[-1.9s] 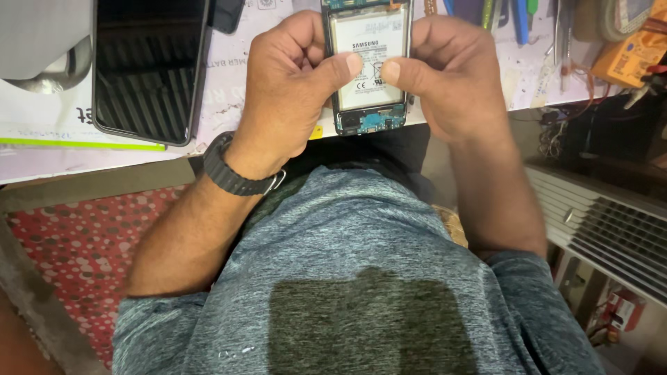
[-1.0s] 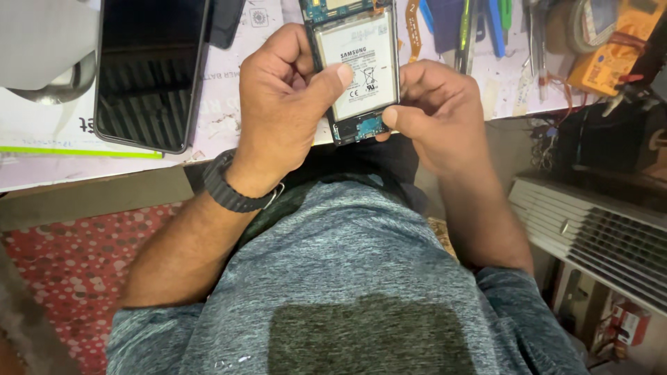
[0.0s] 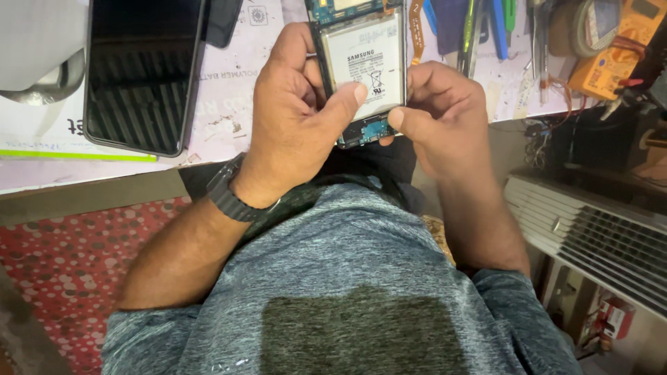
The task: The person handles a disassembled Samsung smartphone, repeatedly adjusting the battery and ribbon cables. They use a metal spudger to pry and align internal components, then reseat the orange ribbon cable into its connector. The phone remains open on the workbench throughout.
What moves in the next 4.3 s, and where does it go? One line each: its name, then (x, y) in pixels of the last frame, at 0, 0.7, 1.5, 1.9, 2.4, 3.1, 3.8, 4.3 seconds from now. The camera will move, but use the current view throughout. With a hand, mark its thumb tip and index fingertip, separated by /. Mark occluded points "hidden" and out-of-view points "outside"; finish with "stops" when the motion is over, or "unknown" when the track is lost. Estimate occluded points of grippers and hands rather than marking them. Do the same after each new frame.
disassembled Samsung phone: (363, 55) (352, 38) (357, 36) (353, 36) (369, 48) (400, 128) (381, 133) (381, 127)
left hand: (361, 86)/(345, 57) (356, 75)/(334, 49) (360, 79)/(337, 51) (360, 70)/(340, 38) (336, 81)/(328, 43) (361, 99)/(376, 54) (364, 94)/(364, 28) (369, 118)/(375, 76)
right hand: (396, 111)/(392, 90) (398, 111)/(391, 85) (395, 105)/(396, 92) (403, 114)/(404, 83) (410, 91)/(420, 51) (420, 114)/(407, 71) (391, 129)/(384, 91) (395, 122)/(392, 89)

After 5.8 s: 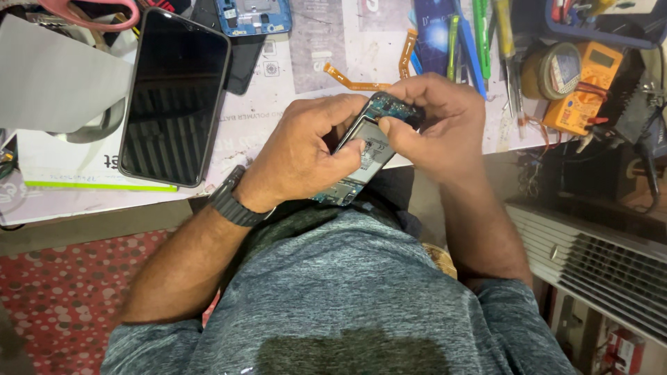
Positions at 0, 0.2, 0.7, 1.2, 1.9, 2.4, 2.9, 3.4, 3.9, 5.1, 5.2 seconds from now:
disassembled Samsung phone: (366, 152) (366, 152) (365, 152) (364, 154) (359, 154) (358, 154) (360, 153) (369, 144) (360, 143) (344, 77) (346, 76)
left hand: (362, 146)/(379, 110) (361, 145)/(381, 110) (360, 145)/(380, 109) (360, 146)/(384, 108) (359, 144)/(373, 121) (357, 144)/(373, 122) (358, 144)/(379, 119) (357, 134)/(370, 100) (349, 119)/(347, 109) (362, 104)/(373, 88) (365, 107)/(374, 85)
right hand: (385, 120)/(387, 99) (386, 120)/(390, 101) (386, 120)/(391, 103) (388, 120)/(387, 104) (383, 123)/(386, 89) (381, 122)/(388, 94) (390, 121)/(390, 93) (386, 133)/(392, 102) (373, 138)/(382, 116) (395, 128)/(389, 106) (391, 131)/(386, 111)

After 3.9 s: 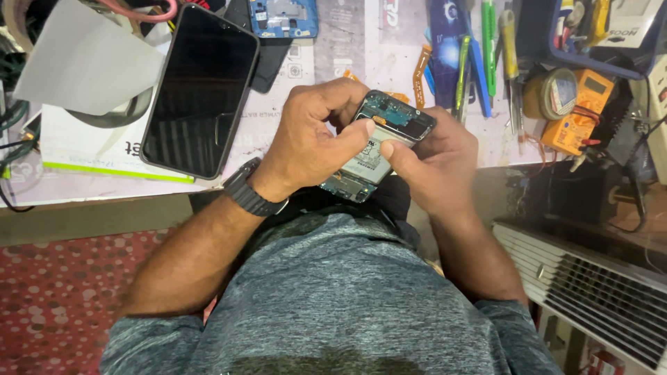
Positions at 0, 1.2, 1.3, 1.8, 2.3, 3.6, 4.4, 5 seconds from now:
disassembled Samsung phone: (375, 149) (364, 86) (366, 86) (373, 89) (367, 82) (376, 82) stops
left hand: (368, 125)/(367, 116) (380, 112)/(391, 99) (383, 115)/(393, 96) (381, 119)/(383, 94) (370, 114)/(367, 78) (377, 110)/(369, 72) (380, 112)/(370, 73) (383, 114)/(373, 79)
right hand: (387, 145)/(396, 125) (407, 138)/(402, 117) (403, 140)/(399, 121) (401, 137)/(392, 118) (401, 134)/(386, 112) (402, 129)/(390, 109) (407, 132)/(394, 113) (403, 134)/(395, 117)

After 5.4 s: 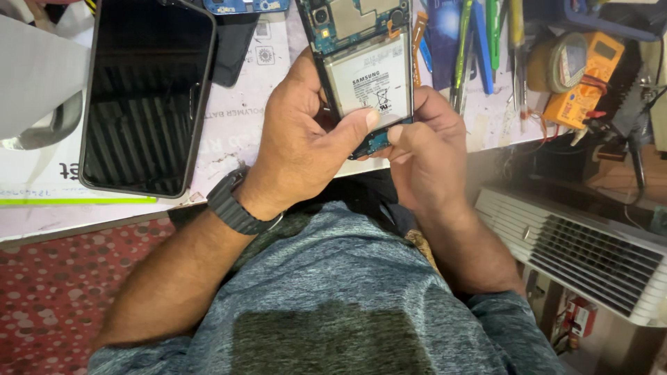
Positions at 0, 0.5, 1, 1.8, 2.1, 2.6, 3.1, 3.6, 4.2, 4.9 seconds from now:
disassembled Samsung phone: (366, 73) (368, 69) (365, 68) (362, 72) (359, 71) (356, 67) (376, 42) (430, 67) (439, 88) (436, 89)
left hand: (372, 113)/(359, 62) (369, 112)/(357, 66) (369, 111)/(354, 62) (368, 110)/(358, 59) (365, 109)/(357, 56) (366, 108)/(357, 51) (361, 114)/(364, 57) (369, 127)/(380, 61) (362, 114)/(355, 65) (354, 112)/(344, 65)
right hand: (399, 133)/(387, 104) (397, 129)/(386, 105) (396, 130)/(383, 105) (409, 138)/(390, 111) (417, 139)/(394, 120) (411, 147)/(388, 113) (388, 149)/(382, 109) (419, 112)/(416, 66) (399, 117)/(421, 71) (393, 116)/(436, 68)

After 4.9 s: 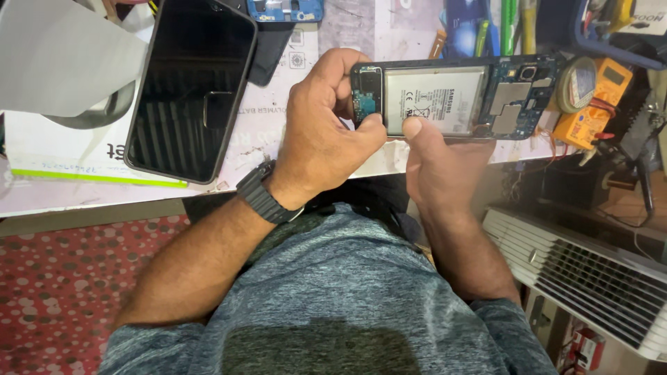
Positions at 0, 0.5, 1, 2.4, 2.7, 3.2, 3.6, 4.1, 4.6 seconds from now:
disassembled Samsung phone: (453, 99) (455, 84) (452, 89) (367, 65) (368, 67) (369, 73) (367, 72) (372, 77) (377, 79)
metal spudger: (480, 110) (480, 110) (480, 110) (480, 110) (494, 118) (535, 126) (552, 122) (542, 156) (456, 172)
small lime-green screwdriver: (482, 40) (482, 40) (482, 40) (482, 40) (507, 78) (518, 79) (483, 97) stops
left hand: (379, 115)/(374, 73) (379, 117)/(378, 77) (382, 119)/(382, 84) (371, 98)/(351, 48) (371, 99)/(354, 49) (375, 104)/(357, 56) (371, 106)/(352, 53) (369, 108)/(354, 58) (371, 109)/(358, 56)
right hand: (412, 122)/(452, 82) (424, 116)/(448, 72) (423, 120)/(453, 72) (476, 115)/(495, 74) (502, 125)/(496, 97) (515, 119)/(523, 102) (534, 129)/(526, 124) (516, 147)/(529, 138) (431, 165)/(448, 154)

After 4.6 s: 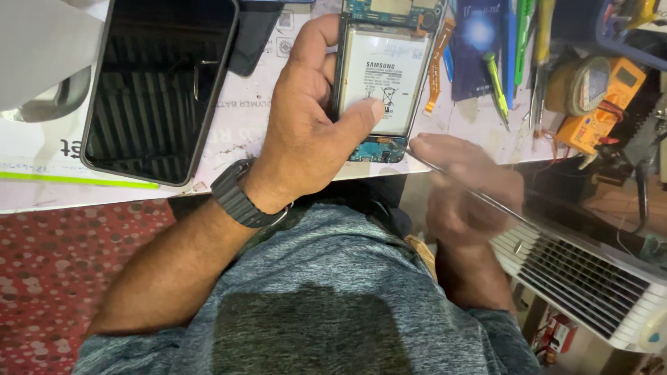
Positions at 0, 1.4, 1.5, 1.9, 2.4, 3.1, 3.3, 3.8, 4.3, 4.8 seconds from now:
metal spudger: (474, 191) (467, 179) (469, 180) (467, 181) (454, 190) (453, 187) (457, 185) (466, 183) stops
right hand: (441, 172)/(462, 161) (437, 189)/(442, 153) (437, 187)/(441, 149) (433, 197)/(438, 154) (417, 199)/(426, 155) (414, 168)/(425, 152) (424, 194)/(432, 155) (439, 185)/(443, 158) (441, 200)/(448, 160) (440, 191)/(439, 156)

